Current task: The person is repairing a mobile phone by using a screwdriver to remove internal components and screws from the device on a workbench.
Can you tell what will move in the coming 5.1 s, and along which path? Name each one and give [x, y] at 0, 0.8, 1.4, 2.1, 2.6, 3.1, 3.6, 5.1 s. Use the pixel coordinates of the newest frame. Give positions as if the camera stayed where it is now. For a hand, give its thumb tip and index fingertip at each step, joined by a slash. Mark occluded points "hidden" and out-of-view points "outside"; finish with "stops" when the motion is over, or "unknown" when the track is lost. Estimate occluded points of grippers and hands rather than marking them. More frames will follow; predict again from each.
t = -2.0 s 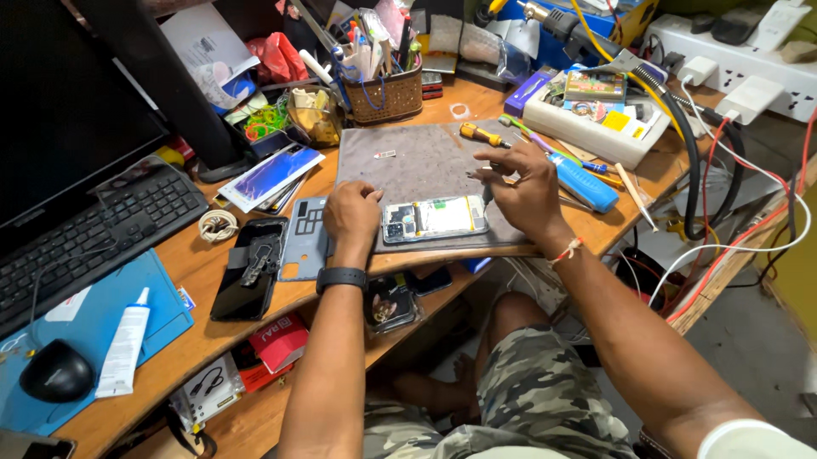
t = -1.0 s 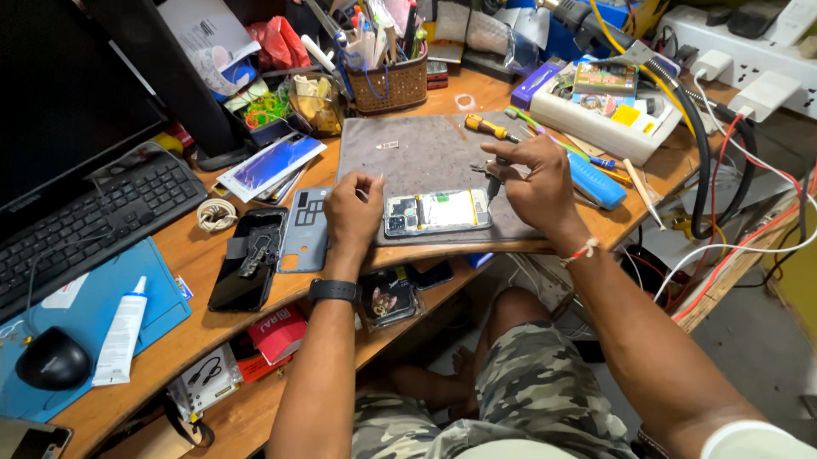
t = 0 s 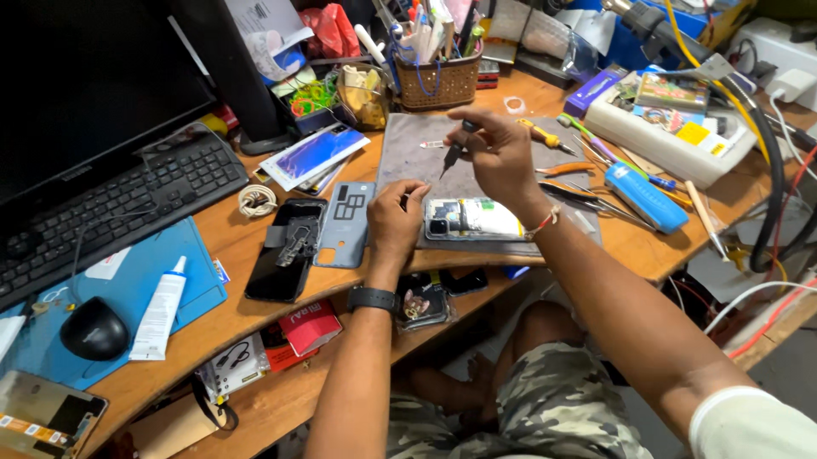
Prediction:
small black precision screwdriver: [454, 150] [440, 158] [435, 169] [439, 174] [437, 175] [439, 178] [439, 178] [450, 170]
left hand: [426, 185]/[421, 185] [428, 189]/[423, 189] [453, 214]/[429, 201] [439, 208]/[423, 190] [429, 183]/[422, 178] [426, 185]/[421, 187] [415, 176]/[410, 180] [440, 197]/[434, 197]
right hand: [460, 133]/[453, 118] [442, 143]/[434, 126] [440, 157]/[423, 149] [437, 165]/[426, 144] [432, 164]/[422, 141] [433, 164]/[424, 141] [438, 165]/[424, 144] [454, 156]/[444, 138]

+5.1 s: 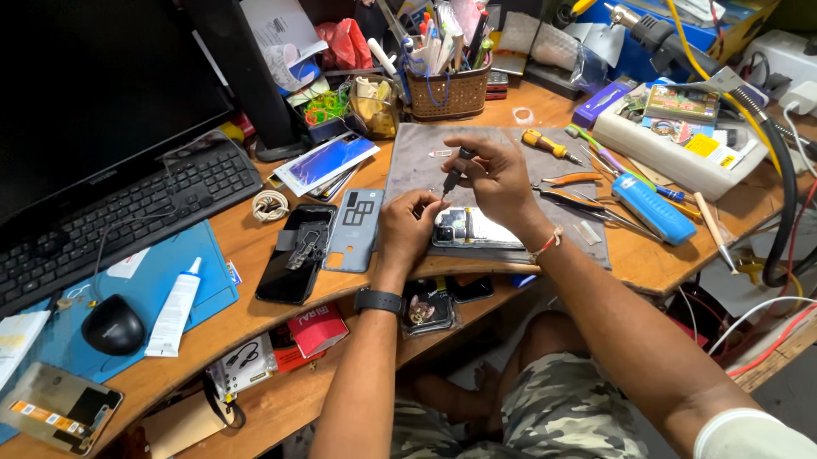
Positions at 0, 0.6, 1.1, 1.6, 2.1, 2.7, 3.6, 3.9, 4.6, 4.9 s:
small black precision screwdriver: [453, 176] [452, 180] [455, 184] [457, 177] [461, 196] [464, 202] [464, 195] stops
left hand: [444, 203]/[438, 203] [441, 206]/[442, 204] [450, 206]/[442, 208] [444, 205]/[443, 202] [464, 247]/[456, 220] [459, 240]/[448, 207] [429, 193]/[425, 192] [429, 191]/[422, 195] [421, 185]/[416, 187] [433, 180]/[424, 196]
right hand: [457, 163]/[447, 145] [457, 168]/[443, 154] [455, 172]/[447, 159] [466, 166]/[452, 152] [469, 182]/[448, 170] [465, 190]/[452, 172] [455, 183]/[450, 158] [457, 182]/[449, 161] stops

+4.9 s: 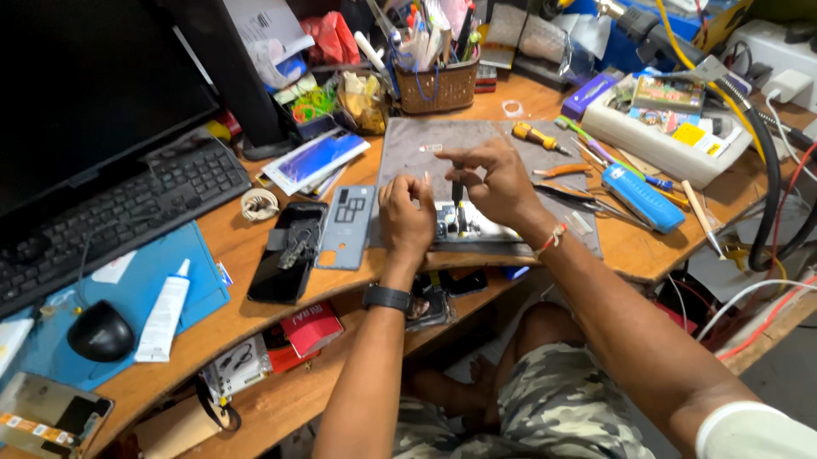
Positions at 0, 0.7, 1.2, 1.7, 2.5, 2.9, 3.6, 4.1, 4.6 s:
small black precision screwdriver: [457, 190] [456, 170] [453, 175] [453, 181] stops
left hand: [427, 179]/[418, 194] [446, 201]/[441, 201] [447, 199]/[441, 201] [458, 209]/[446, 207] [478, 233]/[452, 209] [476, 232]/[452, 207] [417, 189]/[411, 189] [397, 190]/[387, 187] [170, 242]/[98, 249]
right hand: [451, 181]/[438, 158] [464, 154]/[451, 138] [460, 158]/[446, 143] [463, 165]/[443, 157] [463, 166]/[448, 153] [463, 167]/[447, 154] [452, 169]/[444, 147] stops

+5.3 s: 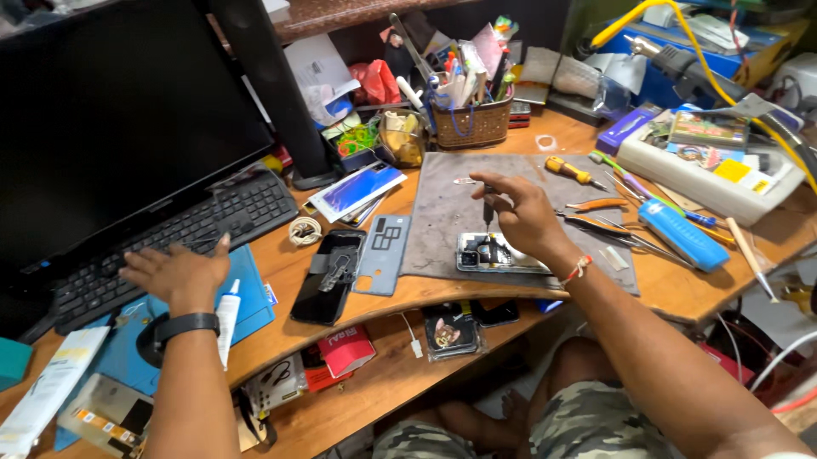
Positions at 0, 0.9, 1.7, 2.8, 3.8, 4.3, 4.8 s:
left hand: [223, 240]/[172, 244] [214, 247]/[159, 257] [451, 232]/[450, 225] [248, 211]/[223, 200] [249, 201]/[220, 200] stops

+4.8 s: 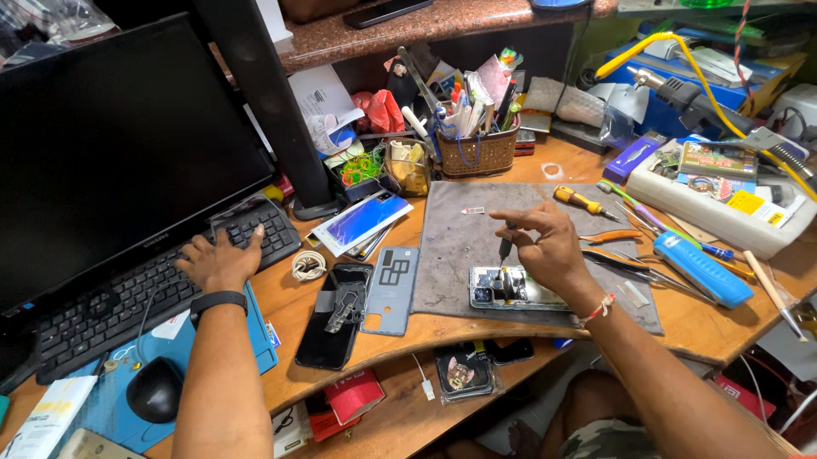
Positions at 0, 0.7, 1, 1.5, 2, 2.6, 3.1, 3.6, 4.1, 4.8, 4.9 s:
small black precision screwdriver: [506, 246] [503, 246] [503, 245] [510, 248] [551, 248] [530, 266] [520, 278] [518, 286] stops
black wired computer mouse: [154, 390] [154, 390] [153, 387] [189, 399] [202, 404] stops
left hand: [257, 232]/[221, 232] [258, 230]/[222, 234] [260, 228]/[223, 230] [388, 234]/[355, 215] [480, 263]/[471, 261] [494, 286]/[489, 284] [505, 298]/[498, 296] [521, 315]/[507, 302] [532, 328]/[508, 306] [477, 253]/[467, 253] [476, 253]/[466, 254]
right hand: [505, 237]/[494, 215] [503, 233]/[490, 213] [504, 235]/[487, 212] [507, 234]/[495, 217] [559, 235]/[557, 215] [539, 256]/[536, 233] [527, 267]/[518, 246] [525, 272]/[510, 260] [523, 273]/[505, 260] [508, 276]/[504, 255] [511, 277]/[499, 255]

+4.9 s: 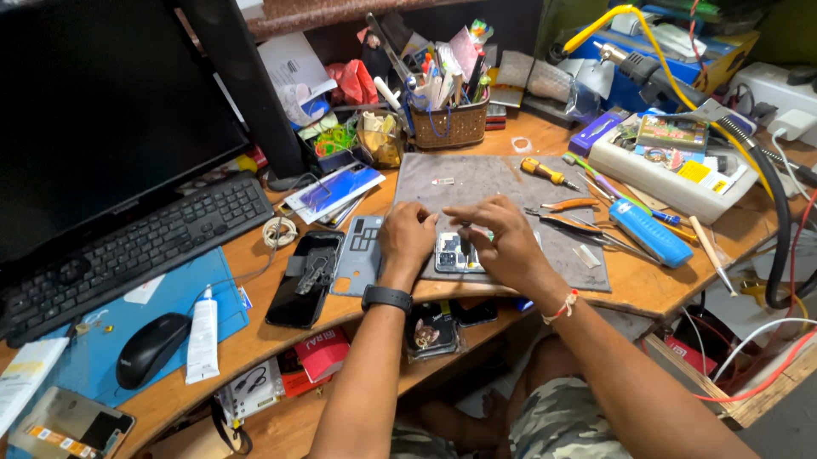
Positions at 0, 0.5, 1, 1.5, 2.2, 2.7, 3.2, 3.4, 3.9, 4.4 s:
small black precision screwdriver: [466, 242] [466, 240] [461, 242] [468, 222] [465, 226] [463, 232] [459, 243] stops
left hand: [435, 216]/[425, 217] [433, 218]/[426, 216] [431, 215]/[425, 213] [430, 217]/[421, 222] [450, 252]/[447, 250] [450, 252]/[448, 252] [470, 273]/[452, 263] [473, 283]/[452, 266] [473, 281]/[450, 264] [454, 264]/[447, 262]
right hand: [461, 232]/[449, 210] [462, 232]/[450, 207] [456, 228]/[443, 211] [472, 215]/[457, 198] [472, 209]/[466, 197] [471, 215]/[462, 205] [465, 231]/[449, 222] [462, 232]/[448, 223] [465, 242]/[450, 230] [466, 235]/[457, 224]

